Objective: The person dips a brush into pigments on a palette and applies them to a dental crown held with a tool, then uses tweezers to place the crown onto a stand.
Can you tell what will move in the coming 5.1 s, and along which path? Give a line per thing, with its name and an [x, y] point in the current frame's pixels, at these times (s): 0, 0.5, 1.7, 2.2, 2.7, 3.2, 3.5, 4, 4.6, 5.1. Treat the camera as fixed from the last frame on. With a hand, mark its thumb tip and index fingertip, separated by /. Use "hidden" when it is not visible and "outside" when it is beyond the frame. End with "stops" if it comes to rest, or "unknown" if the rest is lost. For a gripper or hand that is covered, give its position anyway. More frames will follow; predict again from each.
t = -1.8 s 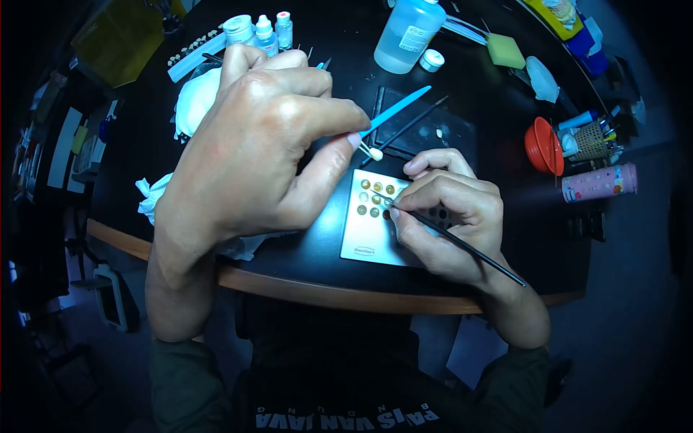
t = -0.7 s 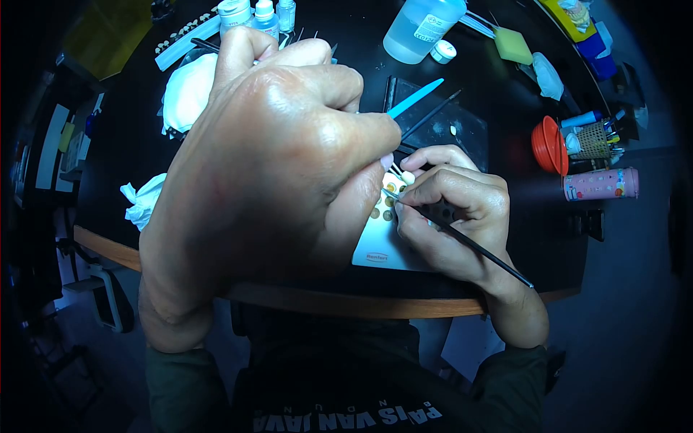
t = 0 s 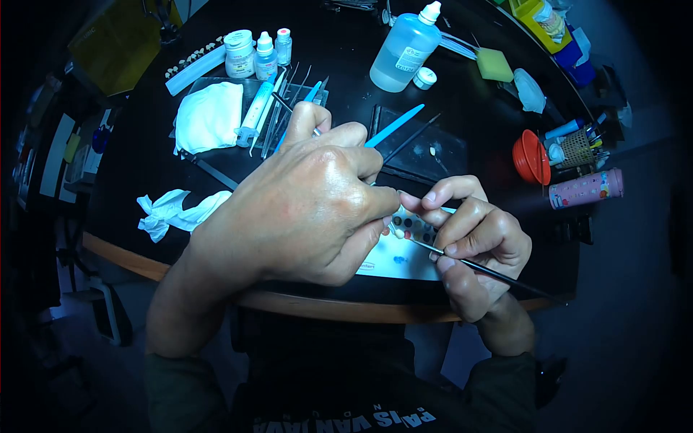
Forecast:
thin black paintbrush: [480, 267] [483, 278] [485, 279] [487, 279] [486, 278] [488, 276] [489, 277] [486, 280] [480, 292] [495, 286]
small white dental crown: [398, 233] [401, 241] [403, 242] [403, 242] [402, 242] [402, 244] [401, 244] [401, 242] [403, 242] [408, 245]
left hand: [364, 225]/[385, 207] [368, 234]/[393, 216] [371, 232]/[393, 215] [370, 230]/[395, 214] [370, 232]/[394, 214] [369, 235]/[389, 216] [369, 235]/[390, 216] [368, 235]/[392, 215] [366, 233]/[392, 215] [376, 234]/[403, 215]
right hand: [440, 259]/[452, 254] [434, 260]/[456, 263] [436, 261]/[454, 264] [437, 260]/[454, 264] [436, 262]/[455, 263] [436, 263]/[452, 264] [437, 263]/[454, 264] [436, 264]/[456, 266] [434, 263]/[459, 276] [446, 268]/[465, 272]

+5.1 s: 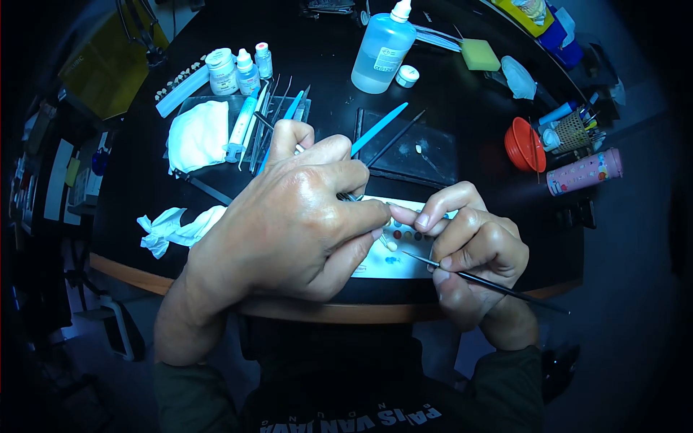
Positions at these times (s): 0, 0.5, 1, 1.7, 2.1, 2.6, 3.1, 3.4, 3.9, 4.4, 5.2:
thin black paintbrush: [483, 281] [392, 279] [481, 286] [477, 296] [476, 295] [476, 295] [482, 296] stops
metal locking tweezers: [348, 197] [346, 185] [349, 192] [385, 231] [386, 232] [386, 232] [350, 193] stops
small white dental crown: [392, 246] [398, 236] [397, 237] [399, 240] [399, 240] [400, 240] [401, 243] [401, 244] [401, 246] [403, 250] [404, 253]
left hand: [360, 237]/[385, 217] [362, 222]/[377, 199] [368, 230]/[383, 211] [367, 234]/[385, 214] [369, 234]/[387, 214] [372, 234]/[385, 215] [372, 235]/[394, 216] [373, 236]/[395, 216] [373, 238]/[395, 215] [378, 237]/[395, 222] [375, 242]/[400, 221]
right hand: [432, 266]/[451, 269] [392, 295]/[399, 294] [434, 269]/[448, 271] [432, 270]/[447, 276] [428, 267]/[449, 275] [430, 267]/[451, 275] [436, 273]/[454, 277] stops

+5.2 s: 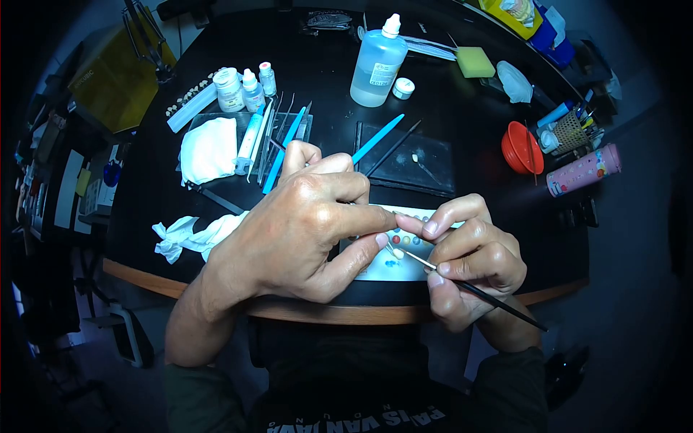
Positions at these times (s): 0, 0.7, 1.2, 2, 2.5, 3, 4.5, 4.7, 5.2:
metal locking tweezers: [349, 204] [389, 243] [390, 243] [390, 243] [390, 243] [347, 206] [359, 205] stops
left hand: [371, 244]/[394, 225] [377, 243]/[389, 228] [376, 242]/[388, 227] [375, 243]/[389, 229] [373, 242]/[389, 228] [369, 235]/[372, 223] [375, 230]/[392, 212] stops

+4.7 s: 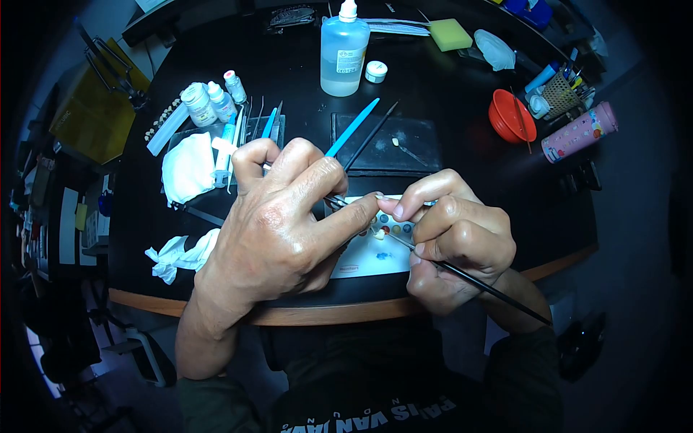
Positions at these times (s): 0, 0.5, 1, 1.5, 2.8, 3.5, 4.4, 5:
thin black paintbrush: [469, 278] [468, 280] [467, 280] [466, 280] [481, 265] [482, 265] [482, 265] [484, 258]
small white dental crown: [379, 235] [379, 234] [380, 234] [381, 234] [385, 244] stops
left hand: [356, 225]/[370, 204] [353, 224]/[369, 205] [353, 224]/[372, 206] [353, 223]/[369, 206] [360, 237]/[375, 217] [361, 236]/[379, 215] [365, 240]/[377, 219] [367, 242]/[370, 222]
right hand: [413, 251]/[431, 257] [410, 255]/[427, 259] [409, 254]/[427, 261] [409, 254]/[429, 261] [425, 253]/[438, 252] [424, 254]/[437, 253] [426, 252]/[437, 250] [431, 251]/[441, 251]

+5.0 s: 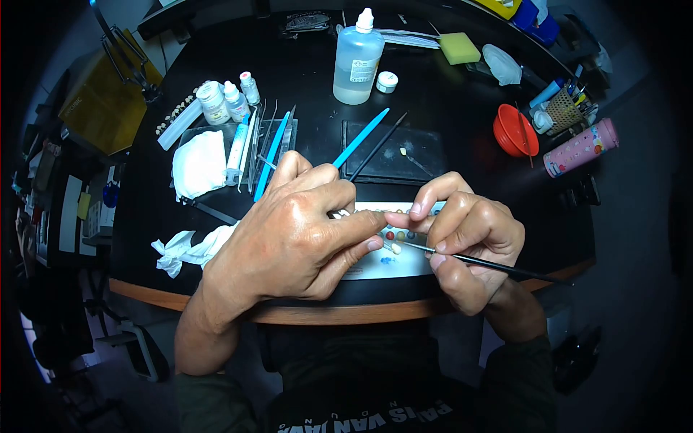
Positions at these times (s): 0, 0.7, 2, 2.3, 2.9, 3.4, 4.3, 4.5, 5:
thin black paintbrush: [485, 263] [478, 272] [474, 282] [480, 283] [485, 273] [486, 265] [499, 256] [495, 246] [485, 234]
metal locking tweezers: [340, 214] [342, 214] [342, 214] [347, 209] [347, 207] [361, 212] [386, 221] [346, 172] [322, 158]
small white dental crown: [395, 248] [394, 246] [394, 245] [399, 240] [399, 241] [399, 235] [400, 223] [360, 171] [339, 157]
left hand: [374, 245]/[378, 226] [371, 244]/[384, 217] [372, 238]/[371, 222] [379, 236]/[380, 212] [380, 234]/[382, 209] unknown
right hand: [435, 255]/[445, 255] [425, 256]/[438, 256] [426, 266]/[440, 268] [434, 267]/[448, 268] [435, 259]/[448, 257] [435, 256]/[447, 255] [454, 244]/[456, 241] [448, 228]/[452, 227] [437, 204]/[443, 198]

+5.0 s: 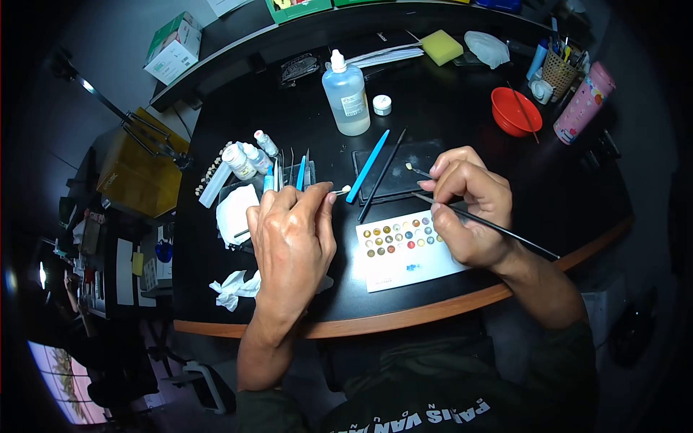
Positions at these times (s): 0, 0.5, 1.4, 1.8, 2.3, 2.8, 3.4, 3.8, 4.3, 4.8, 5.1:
thin black paintbrush: [487, 224] [482, 169] [505, 190] [395, 355] [380, 340] [376, 344] [375, 341] [369, 346] [371, 346] [361, 340] [357, 343]
metal locking tweezers: [332, 193] [333, 192] [341, 357] [332, 365] [333, 360] [332, 366] [327, 371] [329, 371] [326, 371] [329, 376] [332, 377]
small white dental crown: [346, 188] [346, 189] [355, 355] [339, 357] [337, 344] [338, 350] [336, 362] [339, 363] [335, 364] [339, 373] [341, 375]
tooth shade tab with metal handle: [420, 172] [422, 173] [440, 173] [362, 357] [349, 344] [350, 351] [352, 359] [344, 364] stops
left hand: [329, 198]/[327, 190] [328, 196]/[323, 193] [338, 358]/[339, 351] [334, 365]/[332, 362] [341, 360]/[336, 357] [342, 361]/[340, 359] [333, 371]/[325, 365] [341, 371]/[331, 367] [333, 373]/[326, 366] [342, 381]/[329, 371] [338, 383]/[331, 372]
right hand: [437, 208]/[440, 201] [438, 170]/[445, 163] [442, 172]/[448, 162] [362, 358]/[361, 354] [348, 352]/[347, 343] [347, 354]/[350, 349] [350, 359]/[354, 351] [345, 363]/[349, 357] [347, 365]/[351, 359] [344, 362]/[345, 355] [343, 367]/[344, 360]

